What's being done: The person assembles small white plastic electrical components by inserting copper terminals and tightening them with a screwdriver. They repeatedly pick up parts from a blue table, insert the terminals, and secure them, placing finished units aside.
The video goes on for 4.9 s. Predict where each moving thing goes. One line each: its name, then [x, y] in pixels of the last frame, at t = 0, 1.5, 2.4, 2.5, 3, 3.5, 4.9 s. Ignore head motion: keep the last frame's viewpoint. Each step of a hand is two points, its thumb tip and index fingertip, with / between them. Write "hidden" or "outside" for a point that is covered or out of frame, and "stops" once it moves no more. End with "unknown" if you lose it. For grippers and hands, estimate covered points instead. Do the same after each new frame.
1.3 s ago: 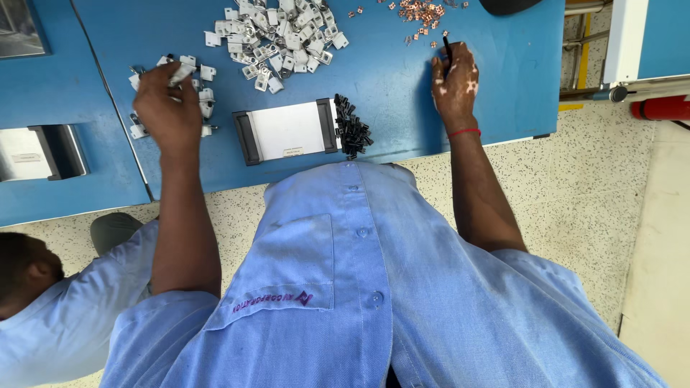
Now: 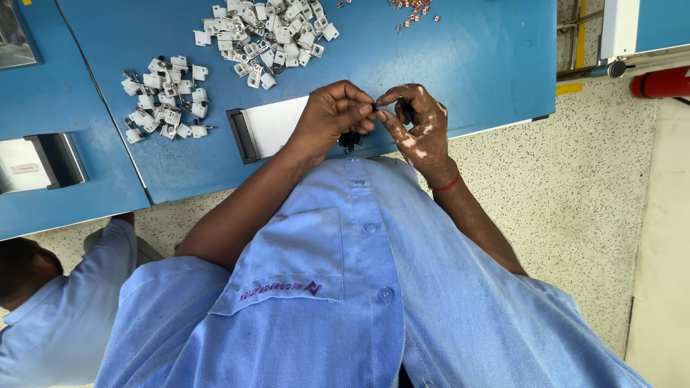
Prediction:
black tweezers: [405, 110] [417, 97] [434, 96] [440, 97] [471, 42] [452, 42] [425, 103]
white plastic switch housing: hidden [400, 97] [406, 100] [406, 100] [284, 58] [176, 16] [176, 16]
small black plastic plunger: [374, 106] [402, 95] hidden hidden hidden hidden hidden
left hand: [365, 105]/[368, 105] [395, 104]/[397, 89] [394, 108]/[399, 92] [394, 109]/[399, 93] [272, 71]/[267, 56] [287, 79]/[281, 60] [394, 102]/[392, 94]
right hand: [375, 110]/[385, 100] [406, 94]/[405, 76] [432, 96]/[435, 90] [438, 98]/[441, 92] [463, 39]/[460, 43] [443, 41]/[448, 42] [401, 100]/[413, 91]

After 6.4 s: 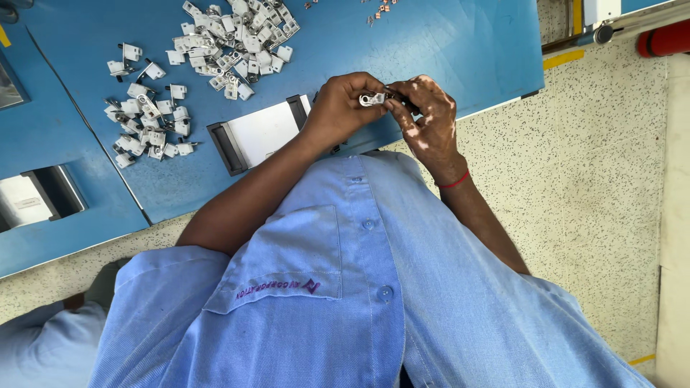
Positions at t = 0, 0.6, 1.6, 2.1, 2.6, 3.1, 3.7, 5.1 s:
black tweezers: [403, 100] [432, 70] [398, 85] [437, 50] [438, 10] [410, 8] [379, 79] [372, 88]
white plastic switch housing: [371, 99] [374, 95] [358, 97] [192, 77] hidden hidden hidden hidden
left hand: [387, 108]/[388, 93] [384, 103]/[385, 89] [368, 102]/[372, 85] [204, 76]/[189, 61] [329, 151]/[340, 130] [327, 134]/[336, 129] [331, 94]/[338, 88] [346, 104]/[340, 83]
right hand: [386, 98]/[389, 87] [433, 72]/[436, 65] [391, 91]/[389, 90] [428, 44]/[426, 45] [439, 12]/[442, 11] [412, 12]/[416, 9] [365, 90]/[367, 83] [353, 94]/[363, 79]

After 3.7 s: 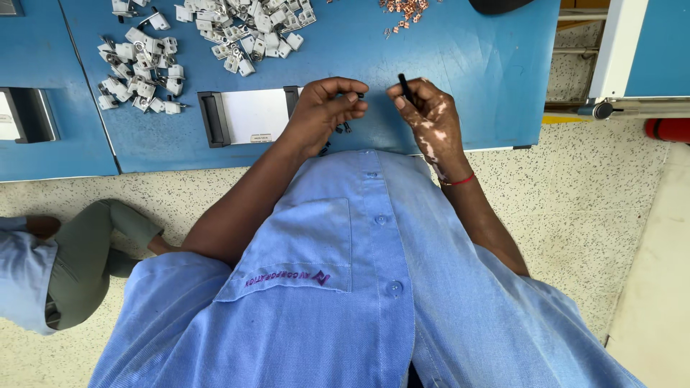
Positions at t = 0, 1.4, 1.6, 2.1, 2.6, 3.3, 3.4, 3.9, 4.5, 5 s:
black tweezers: [408, 92] [401, 100] [398, 106] [389, 128] [391, 132] [390, 123] [390, 128] [389, 135] [414, 86] [392, 100]
white plastic switch housing: hidden hidden hidden hidden [301, 74] [360, 128] [365, 134] [383, 126] [383, 100] [367, 105]
small black plastic plunger: [360, 96] [375, 104] [378, 108] [381, 126] [384, 138] [376, 131] [376, 137] hidden hidden hidden
left hand: [355, 96]/[363, 91] [370, 111]/[369, 89] [373, 115]/[369, 91] [279, 61]/[275, 41] [304, 86]/[297, 61] [361, 139]/[360, 116] [367, 146]/[368, 128] [385, 140]/[390, 122] [379, 110]/[383, 92] [367, 113]/[370, 98]
right hand: [391, 100]/[394, 93] [381, 103]/[394, 90] [376, 110]/[388, 92] [381, 131]/[385, 125] [387, 135]/[394, 136] [379, 131]/[385, 124] [379, 138]/[385, 129] [374, 134]/[379, 124] [418, 87]/[420, 80] [396, 100]/[394, 96]

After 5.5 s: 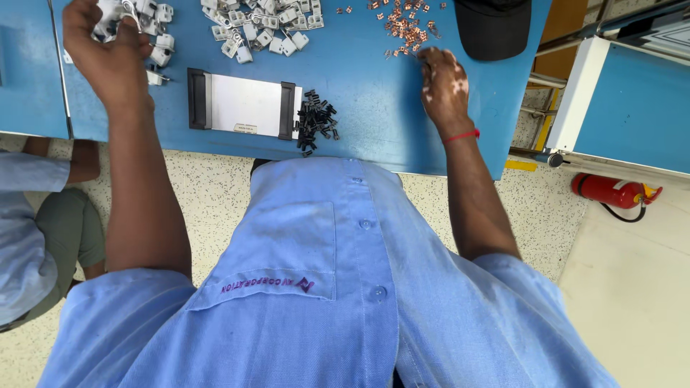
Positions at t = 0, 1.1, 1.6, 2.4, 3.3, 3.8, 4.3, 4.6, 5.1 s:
black tweezers: [424, 63] [429, 41] [426, 71] [427, 103] [395, 95] [398, 109] [376, 103] [397, 96] [392, 100]
bunch of copper terminals: hidden [390, 100] [390, 100] [390, 100] [384, 98] [376, 117] stops
left hand: [134, 20]/[104, 2] [327, 136]/[330, 134] stops
right hand: [428, 67]/[423, 59] [436, 45]/[432, 41] [438, 71]/[431, 70] [439, 104]/[431, 103] [408, 96]/[405, 94] [411, 113]/[405, 109] [391, 107]/[386, 101] [400, 107]/[402, 97] [389, 111]/[393, 107]

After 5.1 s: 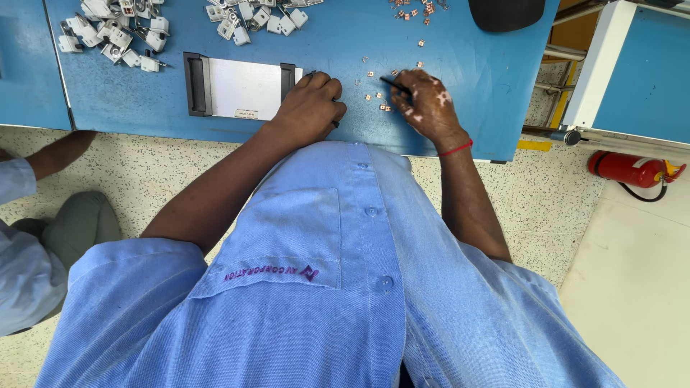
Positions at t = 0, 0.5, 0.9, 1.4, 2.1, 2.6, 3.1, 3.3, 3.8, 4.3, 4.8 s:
black tweezers: [397, 86] [400, 88] [447, 92] [429, 93] [418, 99] [439, 119] [430, 130] [430, 129] [431, 129] [421, 128] [406, 115]
white plastic switch housing: hidden hidden hidden hidden hidden hidden hidden hidden hidden [274, 37] [333, 113]
small black plastic plunger: hidden [340, 119] [348, 107] [368, 101] [388, 95] hidden hidden hidden hidden hidden [390, 114]
small copper terminal: hidden hidden [416, 102] [402, 101] hidden hidden hidden hidden hidden hidden hidden
left hand: [328, 125]/[335, 119] [336, 123]/[337, 116] [345, 113]/[344, 106] [364, 102]/[363, 96] [380, 96]/[375, 94] [297, 140]/[309, 134] [301, 146]/[314, 140] [298, 121]/[310, 117] [270, 51]/[267, 36] [268, 37]/[270, 29] [349, 127]/[352, 109]
right hand: [394, 98]/[397, 93] [393, 98]/[399, 94] [420, 103]/[430, 103] [399, 101]/[412, 94] [387, 97]/[400, 87] [427, 114]/[434, 110] [418, 118]/[427, 117] [419, 115]/[427, 116] [420, 116]/[429, 118] [406, 118]/[416, 118] [393, 114]/[397, 111]

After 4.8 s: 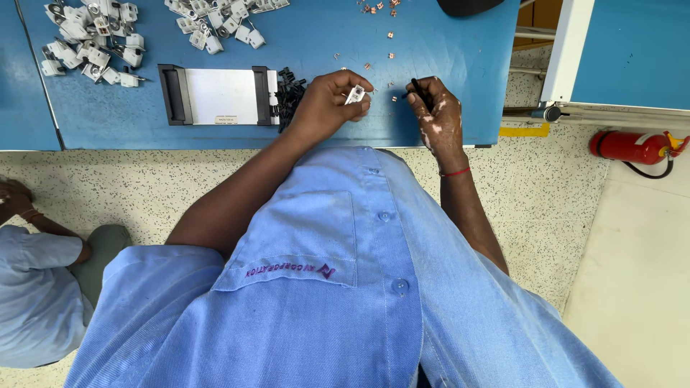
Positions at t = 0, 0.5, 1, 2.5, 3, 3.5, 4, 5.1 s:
black tweezers: [422, 95] [393, 103] [415, 85] [415, 108] [407, 109] [397, 106] [391, 105] [398, 109]
small black plastic plunger: [406, 95] [377, 100] hidden hidden hidden hidden hidden hidden
small black plastic plunger: hidden hidden hidden hidden hidden [353, 92] [369, 104] [375, 112]
small copper terminal: hidden hidden hidden hidden [391, 120] [381, 116] [374, 104] hidden
left hand: [372, 108]/[373, 90] [366, 115]/[374, 96] [369, 115]/[375, 97] [316, 105]/[318, 103] [320, 105]/[320, 101] [351, 88]/[358, 87] [362, 101]/[368, 99] [368, 104]/[366, 99]
right hand: [409, 95]/[412, 92] [377, 102]/[380, 93] [418, 81]/[420, 77] [400, 114]/[407, 109] [388, 120]/[399, 113] [378, 115]/[385, 106] [373, 109]/[380, 99] [376, 119]/[384, 111]

